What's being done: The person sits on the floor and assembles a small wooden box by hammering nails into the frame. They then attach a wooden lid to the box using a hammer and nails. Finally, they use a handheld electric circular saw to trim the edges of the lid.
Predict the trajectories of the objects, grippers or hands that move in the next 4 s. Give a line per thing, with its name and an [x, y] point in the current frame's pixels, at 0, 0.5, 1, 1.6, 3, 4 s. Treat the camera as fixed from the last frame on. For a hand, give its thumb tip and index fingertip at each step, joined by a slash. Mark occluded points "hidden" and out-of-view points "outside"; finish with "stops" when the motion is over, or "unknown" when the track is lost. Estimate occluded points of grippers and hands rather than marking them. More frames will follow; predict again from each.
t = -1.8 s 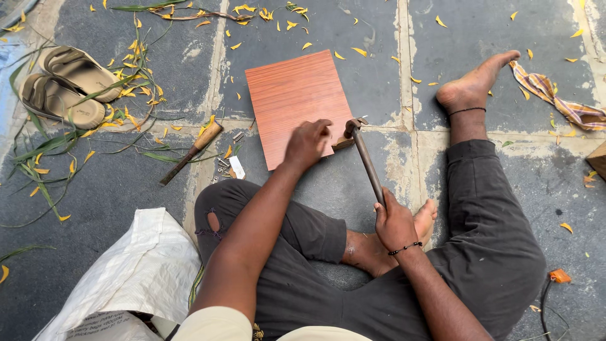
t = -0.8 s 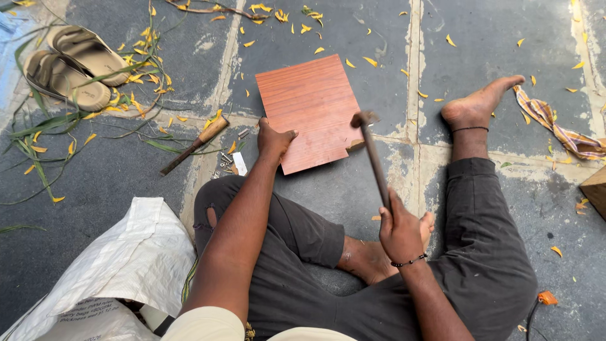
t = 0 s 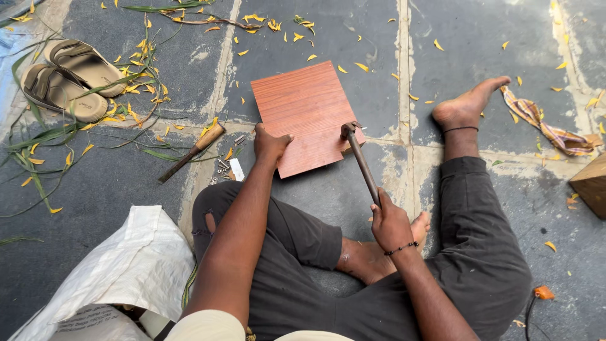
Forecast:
wooden box with red-brown laminate lid: [306, 117] [308, 115] [308, 116] [306, 111] [373, 128] [391, 119]
claw hammer: [363, 165] [364, 162] [368, 163] [369, 171] [387, 255] [387, 255]
left hand: [293, 137]/[266, 126] [294, 135]/[266, 124] [293, 136]/[263, 123] [291, 133]/[267, 123] [322, 157]/[323, 164] [343, 182]/[341, 150]
right hand: [374, 206]/[379, 186] [374, 205]/[380, 186] [379, 209]/[385, 188] [379, 205]/[384, 189] [384, 175]/[376, 181] [384, 178]/[384, 182]

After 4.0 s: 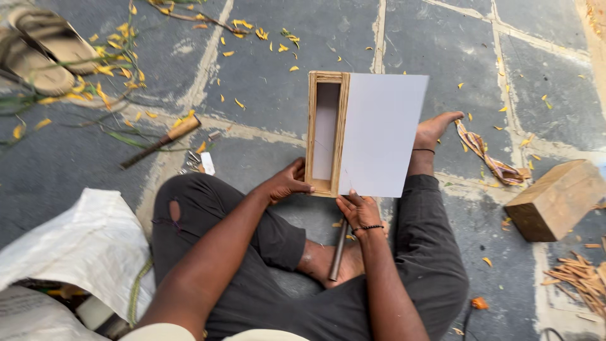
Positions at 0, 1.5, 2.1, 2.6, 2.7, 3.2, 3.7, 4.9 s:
wooden box with red-brown laminate lid: [363, 134] [343, 177] [330, 151] [329, 160] [330, 159] [325, 142] [350, 144] [350, 144]
left hand: [314, 189]/[314, 159] [286, 157]/[282, 150] [292, 168]/[281, 158] [290, 168]/[284, 171] [290, 167]/[284, 170] [283, 165]/[276, 156] [329, 175]/[325, 152] [332, 210]/[344, 186]
right hand: [352, 190]/[351, 194] [348, 202]/[339, 195] [311, 197]/[315, 196] [331, 201]/[329, 198] [330, 202]/[327, 201] [325, 195]/[322, 196] [416, 282]/[418, 275] [424, 276]/[420, 269]

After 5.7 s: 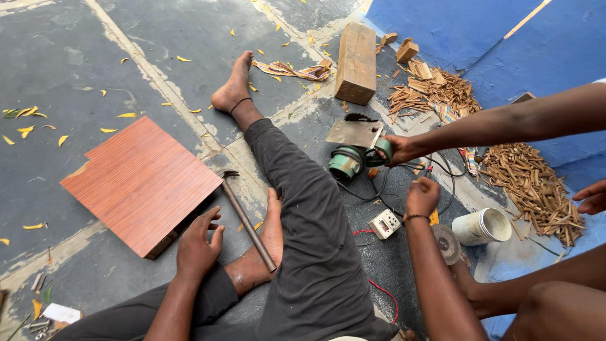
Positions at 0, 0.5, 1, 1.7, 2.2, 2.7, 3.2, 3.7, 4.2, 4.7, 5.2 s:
black power plug with cord: hidden hidden [400, 118] [452, 92] [433, 127] [362, 115] [388, 150] [409, 203] [404, 207] [397, 214] [407, 219]
left hand: [222, 229]/[217, 207] [226, 232]/[222, 214] [223, 232]/[221, 219] [223, 227]/[222, 219] [224, 221]/[226, 213] [233, 223]/[233, 213] [235, 223]/[235, 214] [236, 222]/[237, 210] [235, 223]/[235, 213] [236, 224]/[236, 214] [232, 228]/[232, 218]
right hand: [414, 181]/[420, 180] [369, 168]/[379, 161] [391, 149]/[385, 139] [459, 104]/[457, 100] [434, 140]/[430, 145] [382, 148]/[370, 144] [395, 163]/[379, 159] [408, 215]/[411, 210] [403, 217]/[405, 213] [401, 216]/[401, 216] [382, 149]/[397, 130]

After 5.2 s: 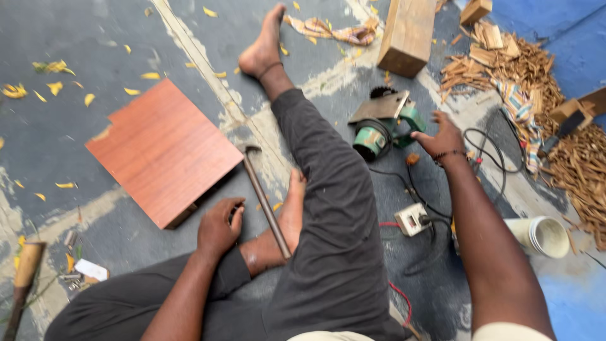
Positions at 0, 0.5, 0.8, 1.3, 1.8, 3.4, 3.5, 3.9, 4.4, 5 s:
green electric circular saw: [385, 124] [391, 121] [431, 123] [438, 174] [430, 164] [529, 203] [548, 219] [421, 202] [242, 205] [282, 229]
left hand: [242, 209]/[242, 199] [278, 192]/[277, 181] [410, 156]/[371, 112] [412, 210]/[406, 189] [376, 215]/[361, 186] [446, 218]/[441, 210] [454, 227]/[455, 218] [348, 182]/[387, 173] [229, 209]/[252, 196] [232, 202]/[248, 191]
right hand: [414, 136]/[435, 116] [397, 111]/[407, 103] [443, 122]/[454, 133] [394, 129]/[398, 133] [460, 162]/[469, 164] [434, 138]/[446, 135] [433, 131]/[447, 126] [408, 200]/[418, 191] [298, 249]/[297, 213] [311, 191]/[296, 191]

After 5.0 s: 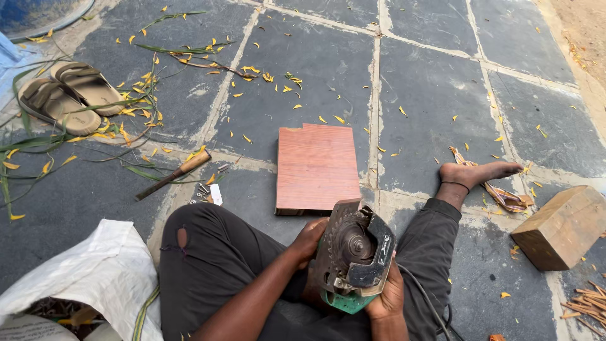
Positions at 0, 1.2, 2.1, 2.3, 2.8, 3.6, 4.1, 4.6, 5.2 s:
wooden box with red-brown laminate lid: [317, 169] [317, 169] [317, 169] [317, 169] [317, 169] [339, 195] [343, 209] [348, 198] [340, 181]
claw hammer: hidden [368, 250] [214, 159] [195, 158] [188, 166] stops
green electric circular saw: [355, 258] [446, 261] [450, 265] [449, 264] [440, 259] [448, 264] [436, 263] [425, 249] [367, 212]
left hand: [328, 218]/[341, 222] [355, 288]/[349, 276] [222, 170]/[221, 168] [202, 168]/[205, 170] [294, 215]/[275, 178] [313, 239]/[284, 202] [315, 220]/[303, 222] [314, 205]/[320, 207] [306, 184]/[316, 189]
right hand: [391, 254]/[379, 244] [453, 280]/[447, 272] [461, 276]/[447, 262] [462, 279]/[447, 263] [463, 279]/[445, 254] [465, 285]/[451, 260] [458, 284]/[447, 267] [449, 272]/[438, 255] [393, 179]/[388, 164]

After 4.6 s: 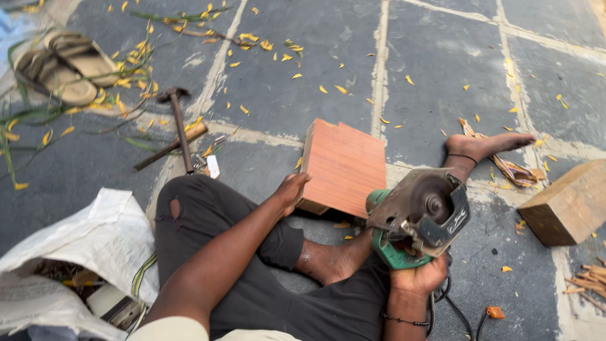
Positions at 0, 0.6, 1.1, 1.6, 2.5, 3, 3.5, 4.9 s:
wooden box with red-brown laminate lid: [344, 169] [326, 149] stops
green electric circular saw: [417, 219] [357, 181] [351, 181] [354, 178] [358, 175] [358, 174] [357, 173] [352, 169]
left hand: [308, 175]/[315, 177] [300, 154]/[311, 159] [307, 155]/[304, 163] stops
right hand: [439, 241]/[429, 225] [384, 146]/[380, 130] [363, 136]/[358, 134] [364, 136]/[362, 134] [369, 132]/[366, 133] unknown

